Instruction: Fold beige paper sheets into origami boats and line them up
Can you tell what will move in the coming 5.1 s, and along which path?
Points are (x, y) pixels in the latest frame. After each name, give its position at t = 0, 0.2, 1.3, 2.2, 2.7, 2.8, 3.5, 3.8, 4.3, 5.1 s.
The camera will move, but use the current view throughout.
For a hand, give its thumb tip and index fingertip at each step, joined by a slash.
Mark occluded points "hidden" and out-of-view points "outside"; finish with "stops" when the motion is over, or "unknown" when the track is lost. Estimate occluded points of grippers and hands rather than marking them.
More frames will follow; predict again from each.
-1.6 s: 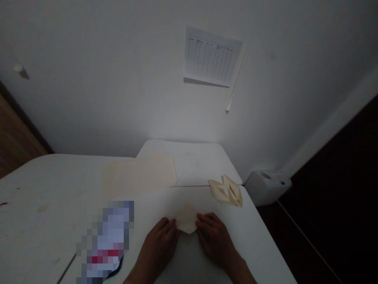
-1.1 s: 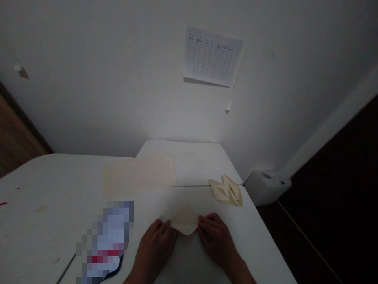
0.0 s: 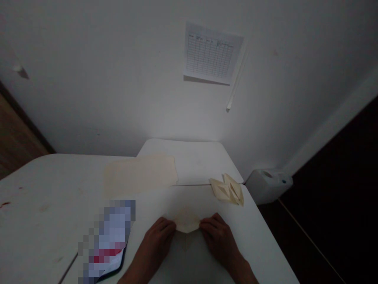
beige folded paper: (188, 223) (188, 224) (187, 229) (185, 230) (185, 227) (185, 227) (184, 229) (185, 230) (186, 232) (191, 230)
left hand: (172, 229)/(177, 232) (172, 229)/(177, 231) (176, 218)/(176, 224) (175, 219)/(177, 220) (177, 238)/(184, 228) (175, 236)/(181, 228) (168, 237)/(173, 228) (170, 234)/(185, 221) (181, 224)/(190, 216) (185, 222)/(190, 217)
right hand: (203, 228)/(198, 230) (204, 228)/(199, 228) (203, 220)/(201, 214) (193, 231)/(188, 227) (192, 231)/(187, 228) (192, 231)/(188, 228) (193, 231)/(188, 229) (193, 230)/(188, 229) (194, 231)/(187, 227) (210, 233)/(204, 229)

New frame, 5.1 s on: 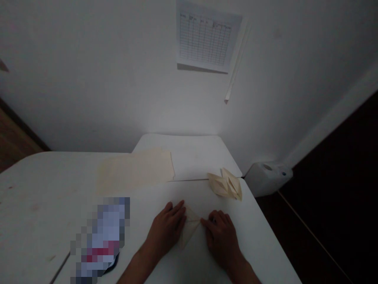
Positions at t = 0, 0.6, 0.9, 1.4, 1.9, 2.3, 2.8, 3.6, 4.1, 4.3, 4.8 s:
left hand: (183, 217)/(188, 211) (181, 217)/(186, 211) (171, 216)/(174, 214) (166, 218)/(171, 216) (165, 220)/(171, 215) (171, 218)/(174, 218) (165, 223)/(177, 219) (171, 230)/(190, 216) (181, 216)/(186, 219) (181, 218)/(188, 216) (178, 214)/(183, 209)
right hand: (208, 227)/(201, 223) (196, 230)/(188, 224) (195, 231)/(189, 224) (196, 219)/(193, 222) (200, 216)/(198, 213) (197, 215)/(197, 218) (203, 220)/(196, 222) (198, 223)/(189, 214) (198, 216)/(196, 219) (198, 215)/(196, 218) (197, 214)/(196, 206)

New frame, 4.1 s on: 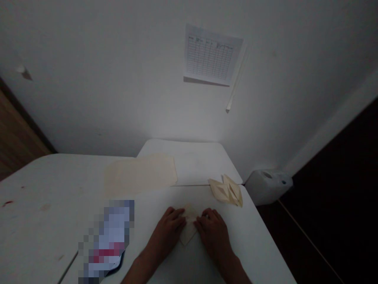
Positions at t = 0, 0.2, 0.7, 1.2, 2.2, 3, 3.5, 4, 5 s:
left hand: (183, 221)/(188, 224) (183, 223)/(189, 221) (179, 219)/(185, 214) (174, 220)/(180, 213) (181, 238)/(190, 224) (182, 238)/(189, 231) stops
right hand: (199, 221)/(197, 224) (199, 220)/(197, 223) (198, 220)/(197, 211) (200, 220)/(199, 221) (204, 221)/(197, 221) (203, 227)/(196, 227) (201, 228)/(193, 221) (196, 227)/(189, 218) (206, 226)/(202, 219)

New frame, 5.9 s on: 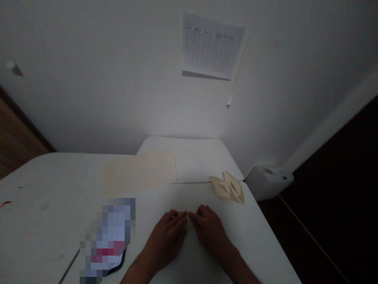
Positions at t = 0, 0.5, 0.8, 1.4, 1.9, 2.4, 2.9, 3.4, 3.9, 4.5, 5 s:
beige folded paper: (188, 221) (185, 221) (184, 220) (187, 219) (186, 220) (188, 220) (188, 220) (181, 200) (180, 202) stops
left hand: (183, 229)/(191, 221) (173, 226)/(178, 212) (171, 224)/(175, 212) (168, 232)/(187, 223) (173, 231)/(186, 216) (177, 228)/(183, 214) (179, 225)/(180, 208) (174, 200)/(171, 195) (176, 203)/(174, 197) stops
right hand: (196, 220)/(188, 215) (195, 220)/(189, 216) (195, 220)/(189, 217) (189, 229)/(189, 215) (188, 230)/(188, 215) (204, 226)/(203, 216) (201, 220)/(202, 216) (194, 205)/(195, 207) (188, 214)/(189, 212) stops

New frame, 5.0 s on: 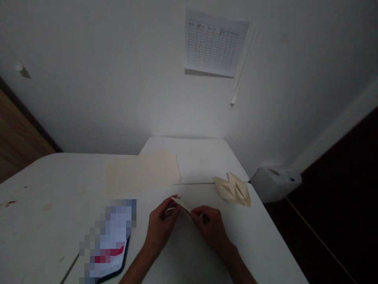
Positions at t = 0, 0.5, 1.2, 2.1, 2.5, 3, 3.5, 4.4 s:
beige folded paper: (183, 205) (185, 208) (187, 217) (189, 214) (190, 209) (194, 213) (190, 222) (191, 212)
left hand: (180, 207)/(179, 198) (184, 211)/(180, 195) (185, 215)/(186, 203) (180, 212)/(185, 206) (179, 211)/(186, 209) (182, 217)/(190, 218) (186, 211)/(188, 208) (191, 221)/(189, 227)
right hand: (193, 214)/(191, 214) (192, 217)/(188, 208) (192, 217)/(189, 210) (200, 210)/(194, 206) (202, 210)/(195, 205) (200, 206)/(198, 201) (194, 214)/(194, 209) (197, 209)/(197, 202)

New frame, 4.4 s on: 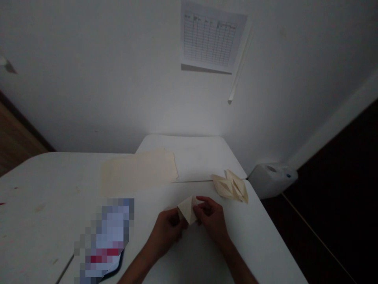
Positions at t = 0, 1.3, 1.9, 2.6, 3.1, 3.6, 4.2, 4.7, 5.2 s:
beige folded paper: (189, 210) (191, 224) stops
left hand: (189, 218)/(187, 224) (188, 216)/(192, 215) (185, 220)/(193, 213) (184, 222)/(191, 211) (186, 218)/(189, 214) (185, 220)/(190, 214) (179, 226)/(184, 221) (176, 235)/(188, 225) (184, 218)/(190, 219)
right hand: (195, 207)/(195, 199) (193, 212)/(195, 210) (193, 214)/(192, 210) (199, 220)/(195, 220) (201, 219)/(198, 222) (195, 216)/(188, 212) (195, 218)/(187, 210) (195, 216)/(187, 210) (194, 216)/(190, 215)

